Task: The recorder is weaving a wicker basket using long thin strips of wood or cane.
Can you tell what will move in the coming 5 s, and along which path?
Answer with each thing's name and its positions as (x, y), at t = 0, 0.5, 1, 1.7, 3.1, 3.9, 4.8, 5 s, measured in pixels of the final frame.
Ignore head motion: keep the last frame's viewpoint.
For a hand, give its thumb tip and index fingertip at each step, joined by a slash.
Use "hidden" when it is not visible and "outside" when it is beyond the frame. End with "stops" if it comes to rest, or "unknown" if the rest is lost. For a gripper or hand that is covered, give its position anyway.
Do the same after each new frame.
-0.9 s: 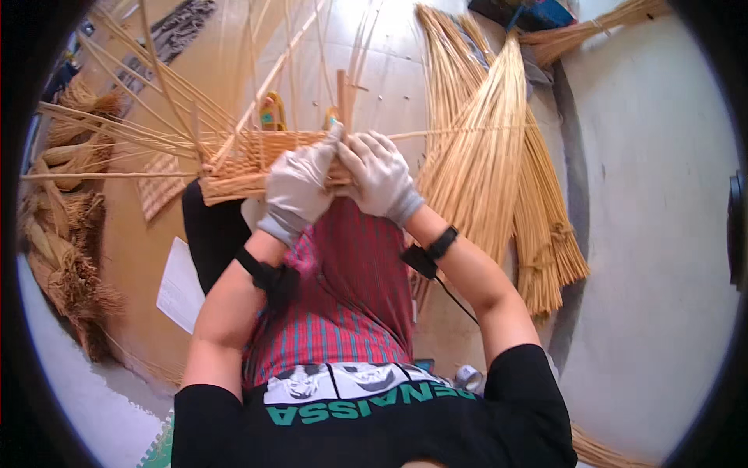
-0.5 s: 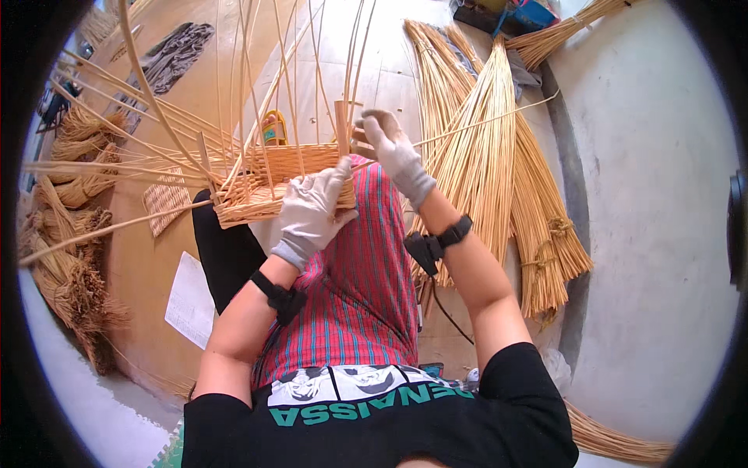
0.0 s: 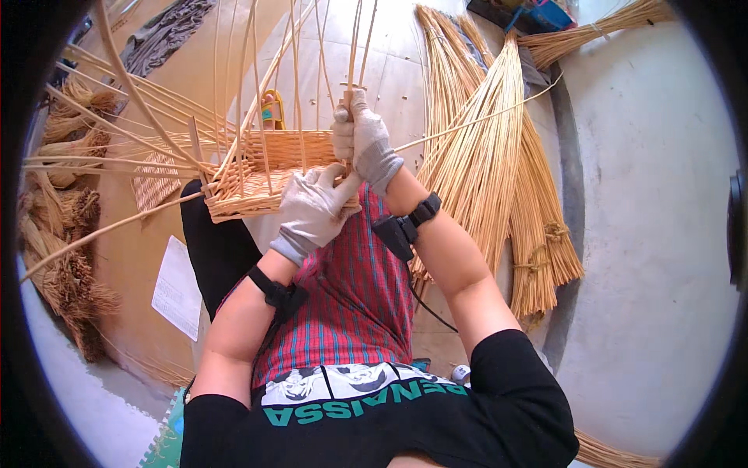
thin pale weaving strand: (467, 124) (471, 121) (142, 169) hidden (408, 74) stops
long cane strip: hidden hidden hidden hidden hidden hidden (451, 133) (454, 153)
long cane strip: hidden hidden hidden hidden hidden hidden (472, 152) (465, 167)
left hand: (358, 210)/(356, 175) (355, 210)/(339, 147) (353, 197)/(346, 161) (270, 152)/(265, 147) (354, 283)/(361, 282) (354, 283)/(355, 288) (406, 258)/(408, 259) (329, 284)/(334, 267)
right hand: (360, 87)/(342, 117) (449, 135)/(422, 122) (289, 194)/(287, 192) (315, 181)/(347, 152) (413, 215)/(414, 218) (449, 235)/(450, 233) (404, 219)/(400, 207) (415, 186)/(410, 188)

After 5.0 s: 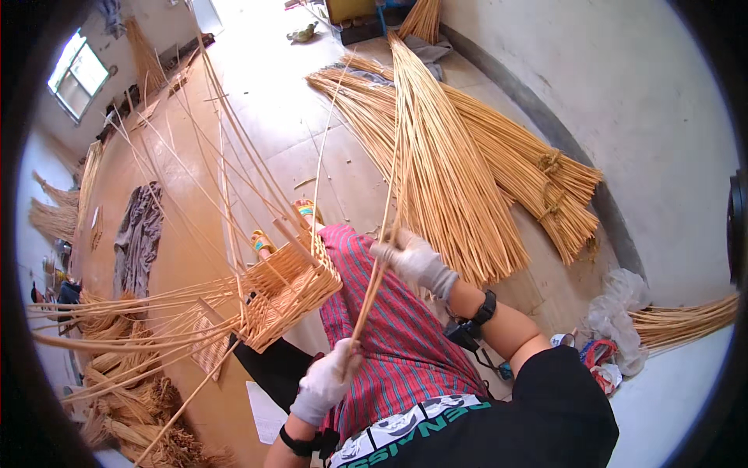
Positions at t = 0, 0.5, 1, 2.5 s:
long cane strip: (389, 193) (426, 218) (358, 293) (403, 251)
long cane strip: (402, 199) (458, 249) (396, 215) (227, 213)
left hand: (359, 359)/(355, 344) (332, 372)/(329, 356) (293, 373)/(287, 368) (297, 289)/(304, 294)
right hand: (374, 246)/(379, 245) (343, 363)/(342, 356) (350, 245)/(355, 242) (256, 244)/(245, 225)

